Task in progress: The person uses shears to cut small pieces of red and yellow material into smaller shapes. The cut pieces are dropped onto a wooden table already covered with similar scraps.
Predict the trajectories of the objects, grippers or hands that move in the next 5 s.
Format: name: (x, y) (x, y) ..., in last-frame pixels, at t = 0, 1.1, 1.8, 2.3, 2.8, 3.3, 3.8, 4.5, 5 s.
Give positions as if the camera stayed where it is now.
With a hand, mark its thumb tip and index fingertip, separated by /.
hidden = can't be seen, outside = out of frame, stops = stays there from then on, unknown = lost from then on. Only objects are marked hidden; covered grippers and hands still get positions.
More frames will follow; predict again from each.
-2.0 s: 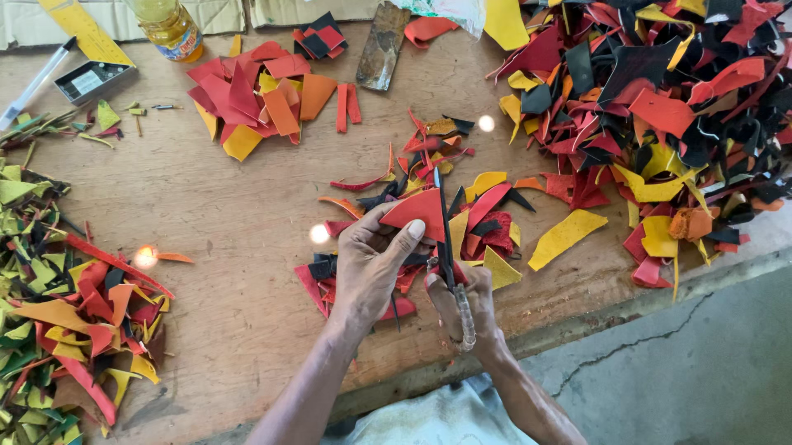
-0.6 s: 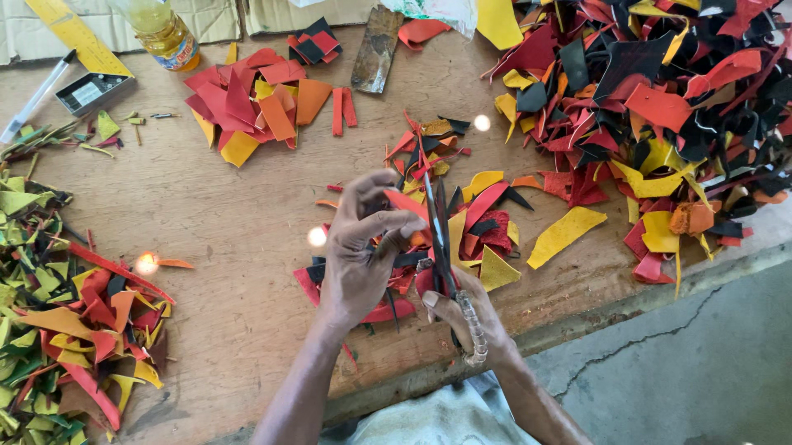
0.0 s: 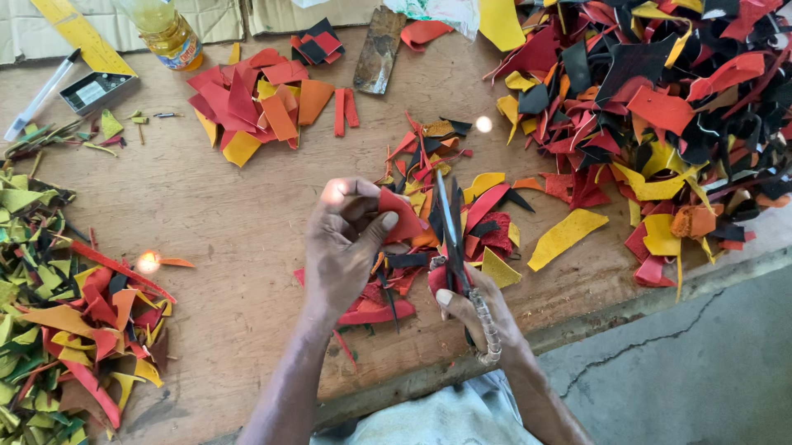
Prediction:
metal shears with wrapped handles: (455, 262) (431, 264) (430, 262) (429, 262) (432, 259) (433, 259) (432, 258) (433, 264) (463, 245)
red triangular scrap: (400, 215) (392, 197) (394, 196) (393, 198) (400, 206) (401, 208) (402, 217) (403, 225) (418, 229)
left hand: (390, 218)/(374, 194) (398, 215)/(386, 181) (403, 215)/(389, 179) (402, 215)/(392, 177) (405, 226)/(396, 186) (409, 230)/(400, 188) (409, 240)/(404, 198) (413, 239)/(407, 199) (426, 249)/(411, 211)
right hand: (438, 294)/(436, 283) (412, 293)/(424, 294) (421, 291)/(425, 295) (420, 288)/(425, 299) (411, 287)/(423, 289) (420, 285)/(426, 295) (409, 286)/(422, 286) (414, 282)/(422, 292) (446, 271)/(446, 269)

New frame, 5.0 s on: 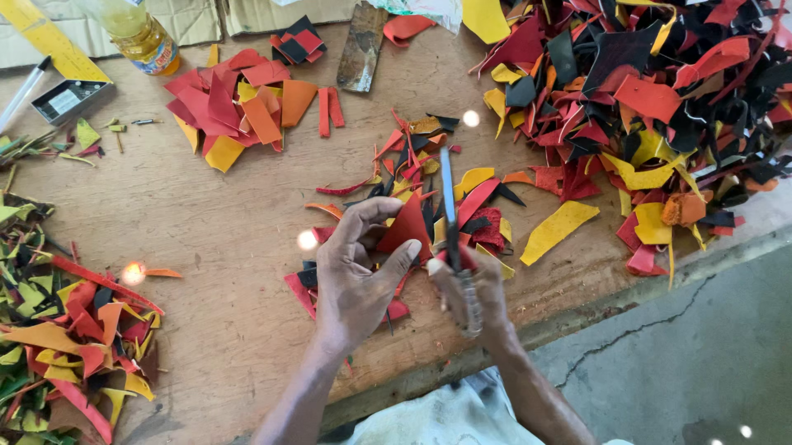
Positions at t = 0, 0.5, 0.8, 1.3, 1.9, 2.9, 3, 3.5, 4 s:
metal shears with wrapped handles: (453, 241) (515, 244) (516, 247) (529, 261) (472, 255) (456, 262) (443, 261) (425, 261) (423, 263)
red triangular scrap: (407, 227) (262, 150) stops
pointed yellow scrap: (439, 231) (439, 231) (465, 260) (410, 179) (364, 181) (354, 177) (347, 168) (340, 184) (341, 185)
left hand: (415, 248)/(398, 210) (311, 178)/(300, 144) (424, 265)/(462, 248) (401, 203)/(403, 190) (362, 197)/(364, 169) (375, 200)/(370, 186) (380, 215)/(370, 185) (384, 225)/(375, 198) (384, 230)/(373, 196)
right hand: (437, 267)/(437, 266) (490, 259)/(483, 257) (490, 259)/(484, 259) (505, 280)/(488, 272) (456, 274)/(455, 286) (439, 295)/(445, 285) (426, 301)/(437, 288) (399, 293)/(415, 282) (407, 286)/(416, 291)

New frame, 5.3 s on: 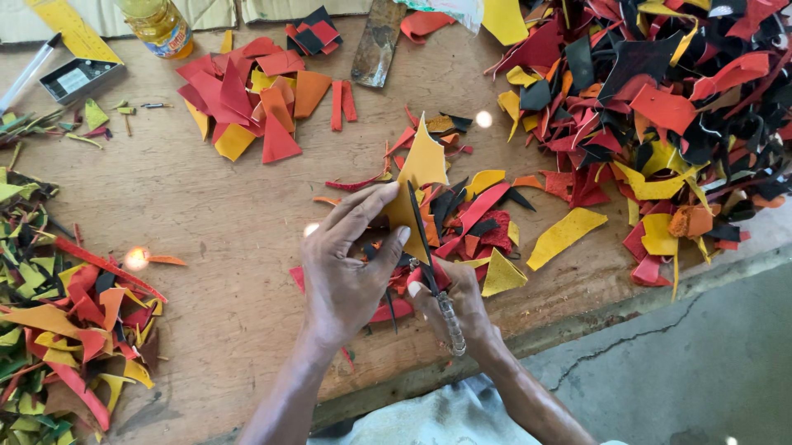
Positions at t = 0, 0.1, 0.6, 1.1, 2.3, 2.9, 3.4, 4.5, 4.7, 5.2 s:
metal shears with wrapped handles: (428, 267) (430, 267) (432, 262) (437, 256) (446, 261) (430, 263) stops
pointed yellow scrap: (413, 192) (415, 194) (417, 210) (421, 227) (390, 190) (398, 198) (395, 197) (400, 196) stops
left hand: (404, 232)/(395, 186) (408, 237)/(396, 188) (410, 243)/(402, 193) (420, 255)/(417, 201) (389, 220)/(389, 198) (405, 225)/(395, 186) (405, 219)/(392, 183) (407, 218)/(394, 184) stops
right hand: (410, 283)/(418, 293) (411, 282)/(418, 292) (417, 278)/(428, 287) (412, 279)/(417, 271) (431, 295)/(433, 293) (409, 291)/(420, 291) (406, 291)/(417, 290) (415, 288)/(422, 295) (414, 289)/(423, 299) (414, 291)/(423, 304)

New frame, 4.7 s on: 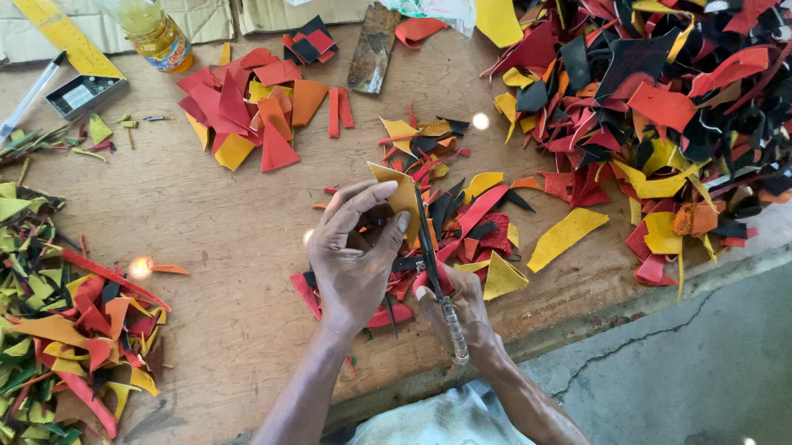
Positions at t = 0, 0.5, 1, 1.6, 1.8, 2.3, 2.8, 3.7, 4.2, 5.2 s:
metal shears with wrapped handles: (429, 262) (431, 263) (438, 258) (488, 257) (516, 252) (527, 250) (532, 254) (482, 280) (449, 253) (471, 254)
pointed yellow scrap: (398, 197) (399, 198) (413, 204) (345, 164) (272, 132) stops
long red strip: (480, 206) (480, 206) (480, 206) (480, 206) (480, 206) (480, 206) (496, 197) (390, 182) (397, 215) (393, 203)
left hand: (405, 220)/(392, 186) (408, 220)/(395, 187) (419, 234)/(405, 198) (347, 196)/(337, 166) (308, 178)/(287, 144) (421, 240)/(423, 206) (485, 227)/(469, 205) (395, 190)/(401, 185) (416, 223)/(420, 215) (374, 199)/(399, 196)
right hand: (416, 289)/(426, 299) (416, 291)/(425, 303) (421, 280)/(429, 291) (463, 277)/(462, 276) (490, 268)/(488, 265) (504, 262)/(499, 268) (507, 268)/(501, 271) (477, 318)/(473, 293) (427, 274)/(430, 285) (451, 273)/(452, 286)

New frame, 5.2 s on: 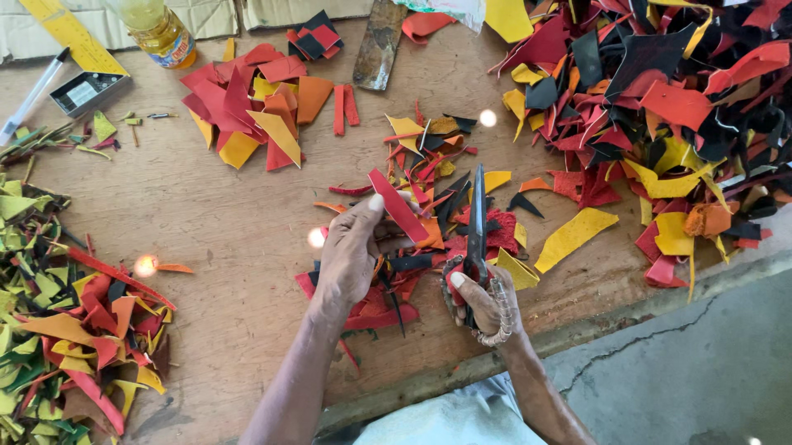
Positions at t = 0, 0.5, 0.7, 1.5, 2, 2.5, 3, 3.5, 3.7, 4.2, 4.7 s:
metal shears with wrapped handles: (476, 257) (475, 257) (474, 257) (472, 258) (467, 262) (453, 263) (425, 271) stops
long red strip: (397, 206) (397, 213) (415, 214) (404, 219) (388, 209) (382, 209) (387, 220) (388, 223) (388, 222) (391, 224) (401, 233)
left hand: (378, 201)/(403, 198) (398, 220)/(387, 192) (396, 216)/(395, 206) (412, 236)/(409, 221) (388, 211)/(384, 196) (382, 213)/(364, 195) (387, 220)/(382, 196) (387, 224)/(378, 197) (387, 223)/(379, 196) (390, 224)/(381, 195) (400, 233)/(393, 203)
right hand: (455, 276)/(456, 289) (455, 277)/(455, 287) (453, 275)/(454, 288) (452, 276)/(454, 290) (447, 281)/(452, 294) (438, 292)/(438, 291) (407, 307)/(418, 297) (408, 306)/(418, 303) (409, 303)/(418, 301) (415, 299)/(422, 309) (408, 291)/(417, 298)

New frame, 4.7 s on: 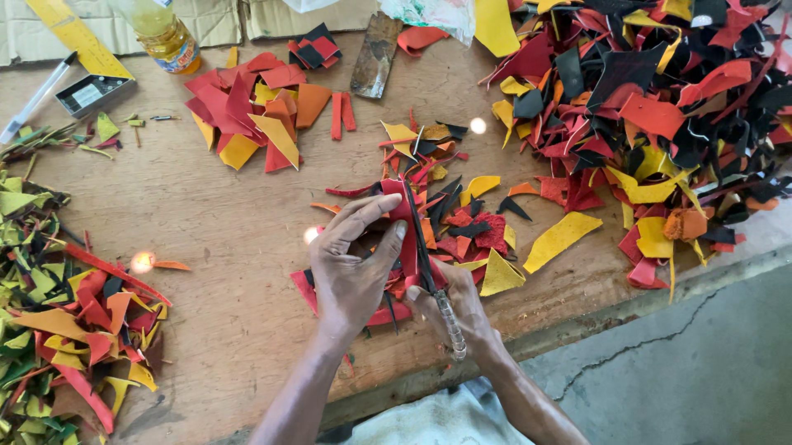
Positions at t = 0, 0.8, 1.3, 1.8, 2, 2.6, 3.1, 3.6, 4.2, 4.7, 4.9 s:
metal shears with wrapped handles: (426, 265) (428, 264) (436, 264) (432, 267) (430, 266) (431, 268) (450, 284) (447, 262) (433, 263) (445, 255) (447, 252)
long red strip: (403, 227) (409, 233) (412, 235) (413, 232) (410, 233) (414, 235) (384, 204) (406, 203) (400, 209) (418, 200) (423, 195)
left hand: (402, 228)/(396, 199) (409, 232)/(405, 204) (410, 238)/(405, 207) (412, 235)/(406, 198) (410, 235)/(404, 197) (413, 237)/(408, 201) (376, 209)/(359, 196) (351, 223)/(352, 185) (401, 215)/(390, 190) (333, 200)/(378, 177) (334, 200)/(384, 181)
right hand: (408, 288)/(416, 295) (413, 278)/(423, 297) (418, 293)/(429, 295) (413, 289)/(422, 295) (409, 286)/(420, 293) (418, 289)/(423, 306) (439, 320)/(433, 315) (430, 289)/(434, 299) (414, 294)/(418, 292) (428, 277)/(431, 289) (432, 275)/(434, 289)

